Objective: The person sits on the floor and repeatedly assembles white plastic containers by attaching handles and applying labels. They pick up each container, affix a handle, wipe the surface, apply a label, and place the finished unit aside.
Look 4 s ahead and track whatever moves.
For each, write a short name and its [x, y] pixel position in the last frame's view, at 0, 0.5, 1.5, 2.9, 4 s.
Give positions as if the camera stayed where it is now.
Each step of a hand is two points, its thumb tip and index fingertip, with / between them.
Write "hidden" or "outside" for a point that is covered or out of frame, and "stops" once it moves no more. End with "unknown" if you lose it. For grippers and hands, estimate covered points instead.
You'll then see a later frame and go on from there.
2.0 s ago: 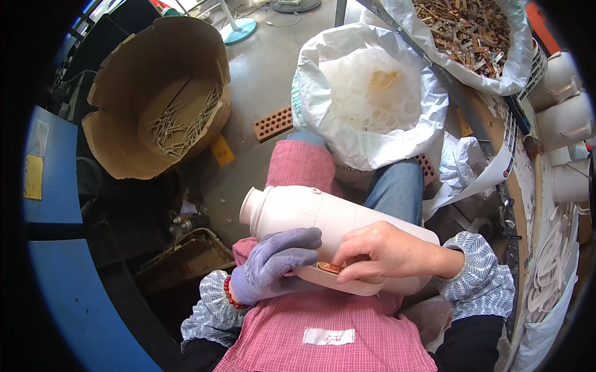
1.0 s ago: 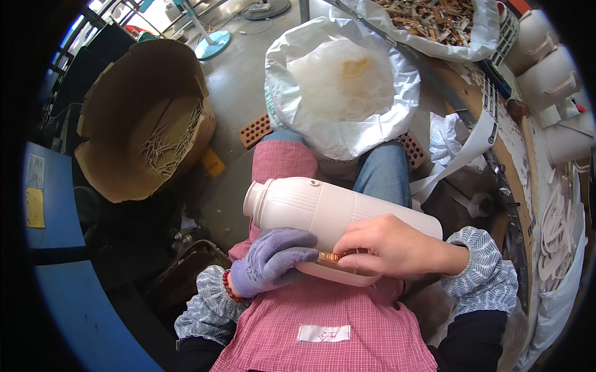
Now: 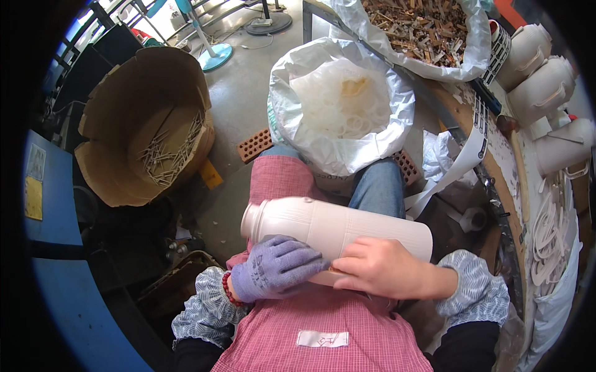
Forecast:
pale pink thermos shell: [337, 234] [456, 229] [467, 178] [381, 178] [448, 277]
wooden-handled mallet: [515, 149] [515, 149] [518, 181] [512, 193] [512, 193]
copper-coloured trim strip: [330, 267] [401, 197] [459, 122] hidden hidden
left hand: [307, 282]/[323, 259] [374, 171]/[377, 152] [406, 83]/[406, 83] [230, 160]/[244, 157] [389, 314]/[427, 300]
right hand: [340, 285]/[337, 262] [463, 190]/[458, 176] [517, 183]/[522, 178] [437, 203]/[449, 183] [553, 218]/[554, 219]

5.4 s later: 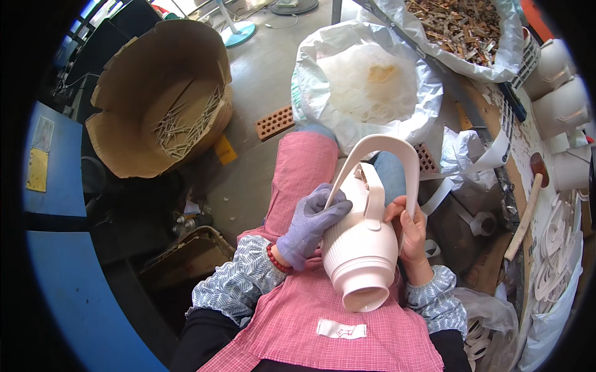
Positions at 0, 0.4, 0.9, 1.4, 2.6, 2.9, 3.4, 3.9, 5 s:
pale pink thermos shell: [359, 237] [361, 211] [578, 111] [572, 112] stops
pale pink thermos shell: hidden hidden hidden hidden [305, 158] [374, 181] [355, 183] [341, 180] [207, 146]
U-shaped plastic carry handle: [382, 144] [231, 96] hidden hidden hidden hidden hidden hidden hidden
small black label sticker: hidden hidden hidden hidden hidden [382, 201] [365, 194] [339, 170] hidden
left hand: [346, 206]/[347, 206] [263, 112]/[273, 89] [278, 159]/[289, 153] [209, 233]/[209, 228] [289, 252]/[286, 252] [342, 216]/[354, 213] [365, 120]/[365, 88] [333, 157]/[347, 97] [90, 136]/[88, 69]
right hand: [405, 209]/[392, 200] [404, 127]/[414, 67] unknown

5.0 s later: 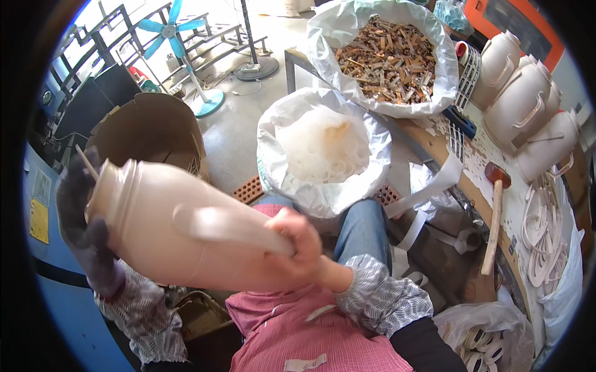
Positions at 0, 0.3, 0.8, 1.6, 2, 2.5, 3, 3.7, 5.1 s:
pale pink thermos shell: [196, 228] [196, 232] [203, 227] [326, 194] [325, 186] [331, 185] [328, 199] [319, 269] [320, 286]
translucent white sealing ring: hidden hidden [360, 150] [403, 161] [340, 175] hidden hidden hidden hidden
thin plastic sprue stick: [88, 163] [102, 215] [112, 222] hidden hidden hidden hidden hidden hidden
left hand: [114, 218]/[97, 158] [113, 223]/[120, 216] [130, 231]/[130, 212] [342, 207]/[354, 177] [325, 209]/[322, 183] [327, 208]/[335, 190] [324, 225]/[330, 207] [254, 261]/[260, 222] [299, 253]/[308, 237]
right hand: [273, 248]/[277, 220] [307, 154]/[306, 151] [348, 161]/[349, 158] [409, 154]/[407, 143] [361, 168]/[358, 160] [364, 202]/[357, 191] [353, 212]/[348, 207] [398, 79]/[403, 77] [323, 247]/[317, 238]

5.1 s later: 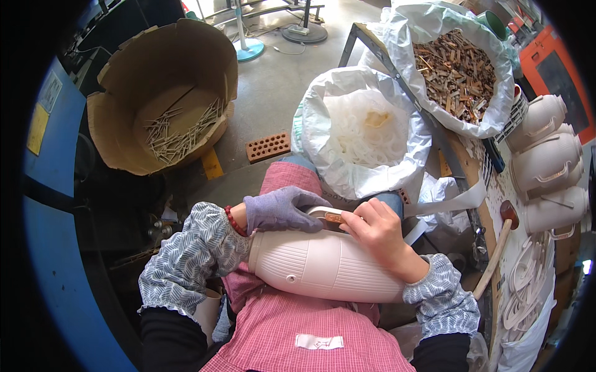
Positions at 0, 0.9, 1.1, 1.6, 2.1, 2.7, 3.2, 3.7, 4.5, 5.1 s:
pale pink thermos shell: [326, 265] [356, 247] [344, 239] [325, 238] [329, 237] [333, 241] [385, 261] [459, 230] [432, 210] [427, 204]
wooden-handled mallet: [498, 246] [498, 246] [498, 246] [498, 246] [498, 246] [498, 246] [498, 246] [502, 237] [503, 230] [507, 257]
copper-coloured trim strip: hidden hidden [452, 104] [323, 265] [321, 268] [329, 273] [437, 232] [488, 203] [460, 177] [451, 163]
left hand: [322, 227]/[330, 211] [337, 255]/[345, 230] [309, 267]/[332, 246] [297, 283]/[312, 249] [298, 280]/[314, 252] [297, 282]/[320, 262] [320, 237]/[335, 199] [449, 154]/[446, 152] [400, 151]/[427, 132] [396, 141]/[396, 133]
right hand: [346, 226]/[346, 215] [442, 103]/[449, 107] [450, 101]/[456, 100] [334, 280]/[329, 266] [331, 284]/[326, 270] [332, 285]/[325, 270] [404, 253]/[406, 237] [499, 236]/[514, 232] [511, 238]/[518, 236] outside

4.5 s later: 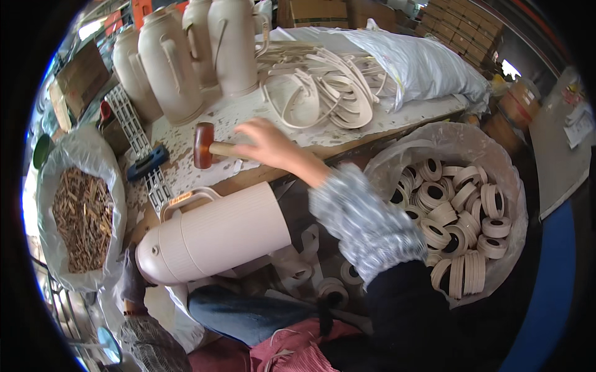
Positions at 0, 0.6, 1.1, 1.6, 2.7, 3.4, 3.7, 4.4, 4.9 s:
pale pink thermos shell: [214, 234] [203, 250] [154, 310] outside [179, 364] outside outside outside outside
wooden-handled mallet: [233, 151] [271, 138] stops
copper-coloured trim strip: [182, 197] [161, 223] [111, 310] outside hidden hidden hidden hidden hidden
pale pink threaded base ring: hidden hidden [292, 363] [185, 316] [152, 337] [160, 368] [193, 306] hidden hidden
left hand: [156, 276]/[137, 245] [142, 299]/[138, 288] outside/[142, 369] outside outside outside unknown
right hand: [236, 149]/[239, 131] [436, 201]/[443, 187] [294, 359]/[274, 359] [188, 311]/[177, 305] [179, 356]/[160, 343] outside [173, 298]/[178, 304] [334, 109]/[333, 106] [172, 315]/[146, 263]

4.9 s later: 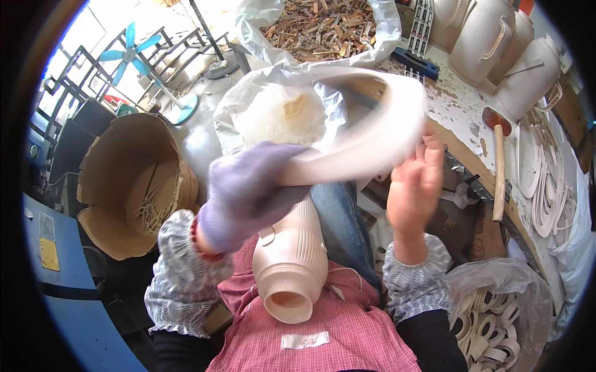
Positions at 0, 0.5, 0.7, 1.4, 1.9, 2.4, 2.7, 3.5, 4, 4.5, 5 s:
pale pink thermos shell: [291, 256] [267, 243] [260, 247] [250, 261] [186, 254] [431, 52] [500, 56] hidden hidden [345, 23] [345, 23]
pale pink thermos shell: hidden hidden hidden hidden hidden hidden hidden [243, 335] [251, 338] [207, 223] [265, 205]
U-shaped plastic carry handle: [391, 126] [265, 167] [240, 175] [260, 173] [232, 131] [375, 95] [473, 40] hidden hidden hidden hidden
long strip of label backing paper: [417, 117] [417, 117] [417, 117] [417, 117] [417, 117] [417, 117] [417, 117] [427, 116] [432, 115] [407, 122] [407, 122]
left hand: [306, 176]/[310, 149] [250, 234]/[246, 234] [243, 240]/[243, 242] [253, 232]/[265, 235] [211, 205]/[214, 207] [217, 212]/[227, 197] [254, 194]/[264, 173] [221, 336]/[218, 334] [254, 341]/[250, 337] [222, 289]/[223, 286] [227, 191]/[205, 145]
right hand: [418, 168]/[415, 114] [304, 216]/[295, 212] [282, 217]/[276, 212] [313, 214]/[303, 202] [282, 216]/[261, 210] [497, 57]/[481, 55] [507, 62]/[514, 70] [454, 99]/[451, 94] [441, 84]/[444, 80] [281, 155]/[293, 113] [300, 245]/[305, 179]

